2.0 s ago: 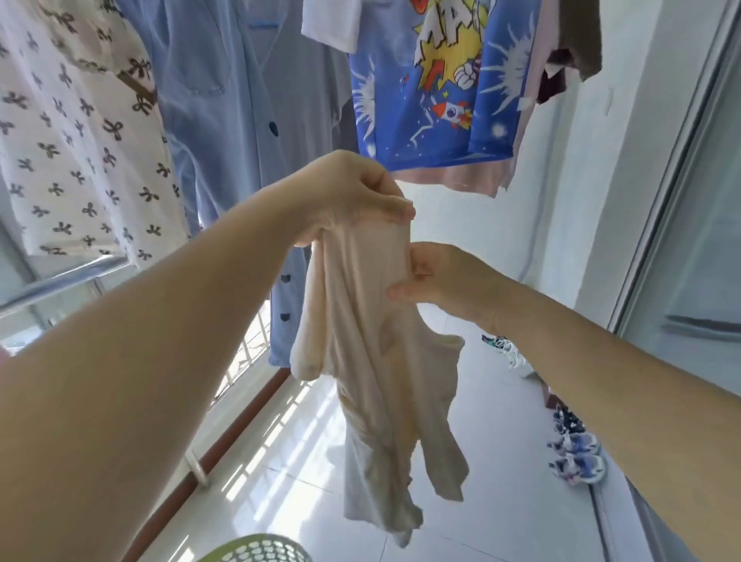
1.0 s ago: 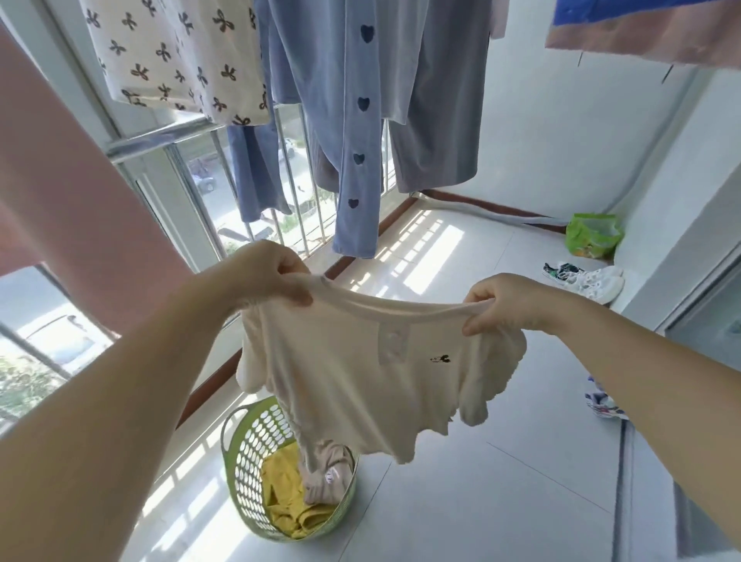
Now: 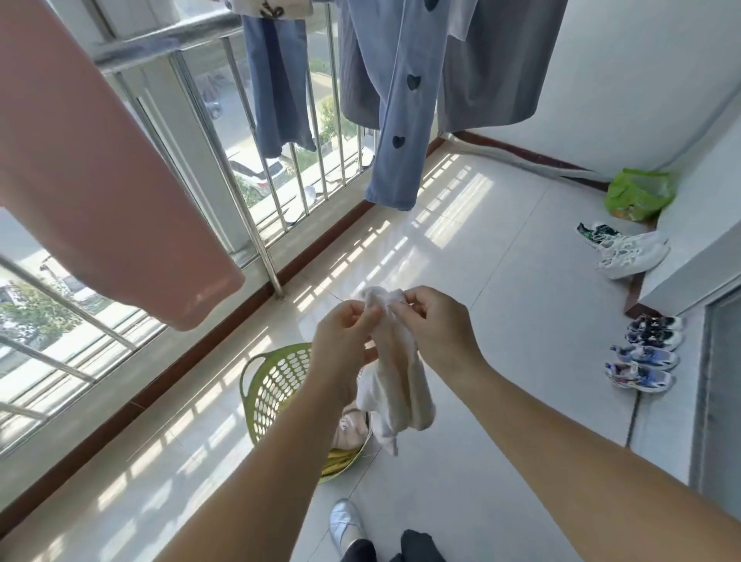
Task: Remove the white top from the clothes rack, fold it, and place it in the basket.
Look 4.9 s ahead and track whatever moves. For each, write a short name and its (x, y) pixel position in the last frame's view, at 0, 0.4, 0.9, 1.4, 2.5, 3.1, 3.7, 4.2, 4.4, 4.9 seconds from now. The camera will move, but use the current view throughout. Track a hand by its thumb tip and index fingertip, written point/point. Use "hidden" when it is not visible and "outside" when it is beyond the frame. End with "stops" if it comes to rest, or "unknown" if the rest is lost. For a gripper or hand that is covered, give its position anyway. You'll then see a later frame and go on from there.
white top: (394, 371) (377, 392) (364, 385) (323, 386) (292, 352) (287, 398) (290, 405) (290, 405) (287, 389) (287, 389)
left hand: (379, 305)/(382, 319) (347, 321)/(385, 319) (337, 353)/(331, 352) (309, 349)/(320, 347) (265, 357)/(276, 350) (284, 444)/(292, 435) (274, 403)/(277, 392) (306, 430)/(305, 410) (304, 412)/(306, 389) (352, 304)/(368, 276)
right hand: (395, 295)/(397, 308) (359, 322)/(360, 315) (365, 312)/(349, 315) (377, 313)/(367, 320) (301, 335)/(283, 329) (313, 420)/(299, 422) (301, 390)/(297, 377) (316, 407)/(310, 398) (316, 394)/(310, 385) (372, 312)/(368, 297)

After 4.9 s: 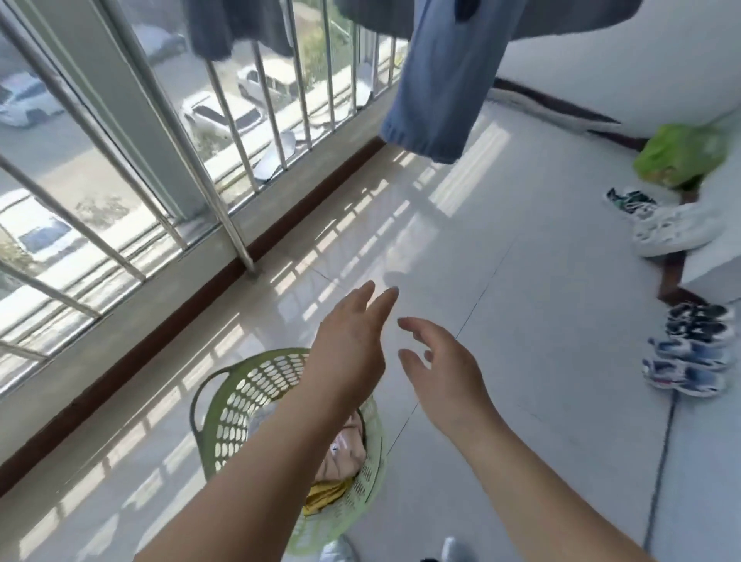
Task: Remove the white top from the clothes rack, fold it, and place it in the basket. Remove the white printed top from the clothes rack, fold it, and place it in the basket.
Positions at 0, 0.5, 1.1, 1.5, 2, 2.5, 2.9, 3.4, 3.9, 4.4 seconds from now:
left hand: (365, 325)/(394, 275) outside unknown
right hand: (403, 344)/(394, 313) outside unknown

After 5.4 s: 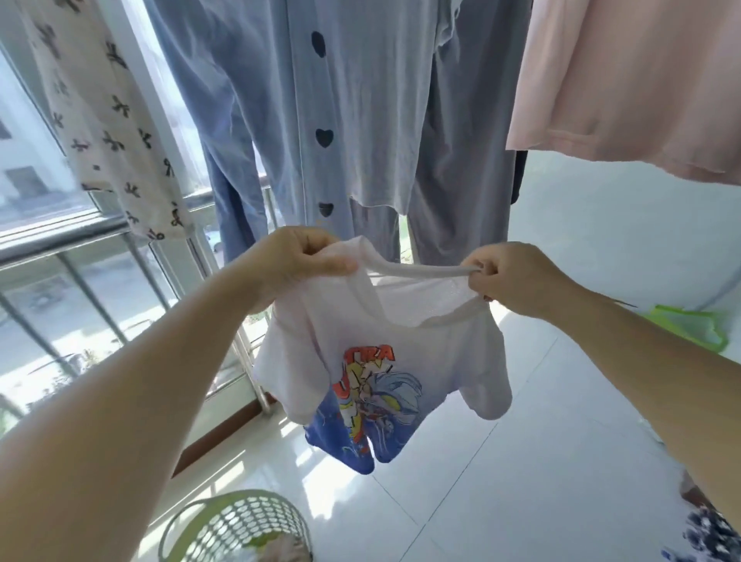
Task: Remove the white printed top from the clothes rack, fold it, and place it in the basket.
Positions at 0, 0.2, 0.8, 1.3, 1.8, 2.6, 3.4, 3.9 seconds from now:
white and blue cartoon-print T-shirt: (382, 365) (365, 389) (286, 440) (199, 490) (185, 540) (260, 444) (339, 448) (307, 440)
left hand: (363, 272)/(351, 271) (318, 310)/(322, 290) (207, 325)/(208, 328) (96, 368)/(112, 376) (99, 434)/(64, 456) (184, 349)/(233, 355) (305, 383)/(295, 363) (294, 343)/(288, 346)
right hand: (470, 275)/(460, 282) (443, 278)/(443, 287) (361, 317)/(359, 328) (230, 339)/(282, 341) (249, 371)/(253, 374) (200, 380)/(205, 372) (274, 349)/(264, 362) (307, 367)/(307, 361)

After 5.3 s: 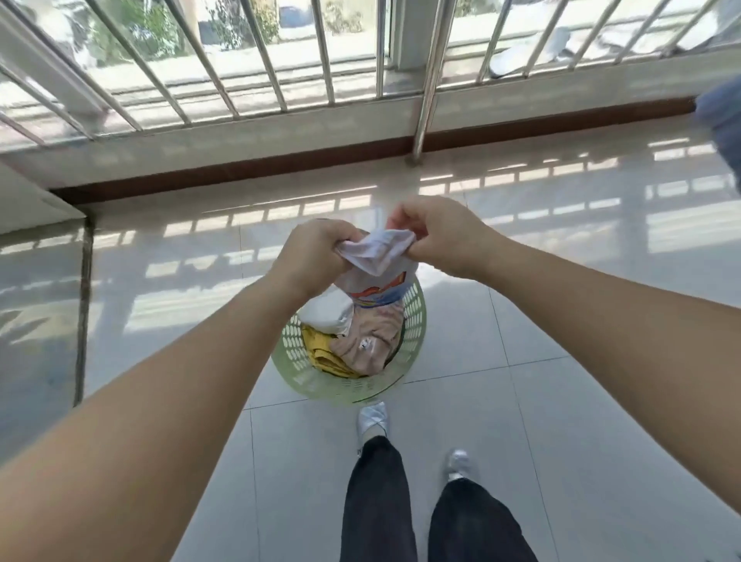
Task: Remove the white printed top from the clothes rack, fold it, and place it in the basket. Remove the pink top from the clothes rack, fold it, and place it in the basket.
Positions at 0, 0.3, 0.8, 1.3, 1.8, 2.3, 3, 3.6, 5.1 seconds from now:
white and blue cartoon-print T-shirt: (377, 269) (373, 298) (374, 331) (374, 317) (405, 316) (481, 327) stops
green laundry basket: (350, 330) (350, 330) (350, 330) (350, 330) (375, 306) (452, 325) stops
left hand: (351, 257)/(361, 251) (351, 306)/(359, 304) (354, 343)/(361, 345) (368, 343)/(378, 330) (411, 345)/(420, 331) (484, 346)/(491, 335) outside unknown
right hand: (406, 247)/(389, 238) (393, 296)/(380, 289) (387, 341)/(377, 334) (419, 312)/(411, 300) (463, 311)/(452, 304) (537, 319)/(531, 309) outside unknown

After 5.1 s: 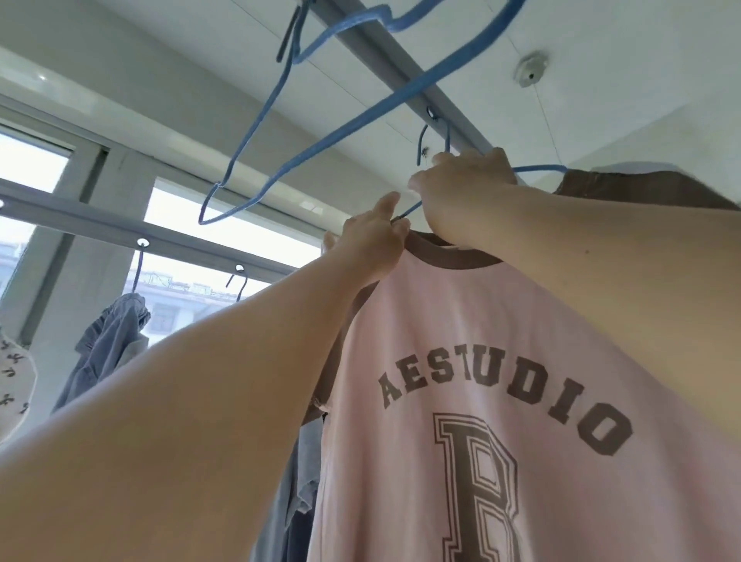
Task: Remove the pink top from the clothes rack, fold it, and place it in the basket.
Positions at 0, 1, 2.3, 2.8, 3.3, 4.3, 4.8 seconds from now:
pink T-shirt with brown sleeves: (486, 429) (485, 413) outside hidden hidden hidden hidden
left hand: (401, 214)/(397, 191) (307, 217)/(305, 244) outside outside unknown
right hand: (450, 197)/(421, 179) (450, 181)/(442, 190) outside outside unknown

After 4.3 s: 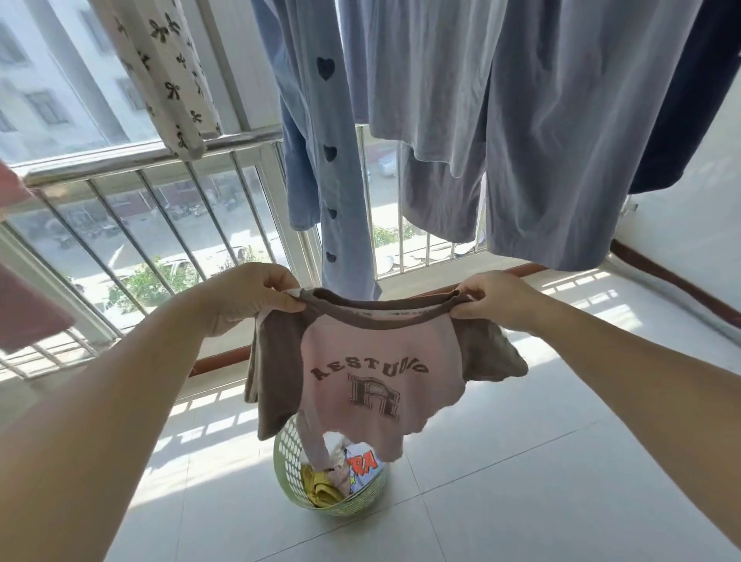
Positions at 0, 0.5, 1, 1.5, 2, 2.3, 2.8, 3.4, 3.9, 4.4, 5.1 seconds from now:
pink T-shirt with brown sleeves: (376, 377) (346, 359) (316, 398) (297, 373) (302, 381) (292, 381) (278, 377) (295, 364) (310, 371) (339, 436) (350, 448)
left hand: (300, 311)/(299, 304) (290, 304)/(287, 310) (300, 306)/(317, 317) (289, 336)/(290, 303) (303, 333)/(286, 318) (300, 332)/(284, 318) (284, 331)/(276, 318) (245, 339)/(252, 336) (276, 352)/(286, 347) (314, 459)/(320, 460) (333, 440)/(340, 423)
right hand: (448, 311)/(455, 312) (402, 266)/(421, 282) (301, 312)/(308, 324) (287, 313)/(285, 320) (355, 331)/(350, 329) (346, 322)/(346, 323) (313, 344)/(321, 331) (317, 334)/(301, 323) (336, 344)/(326, 342) (370, 451)/(358, 455) (376, 429)/(372, 419)

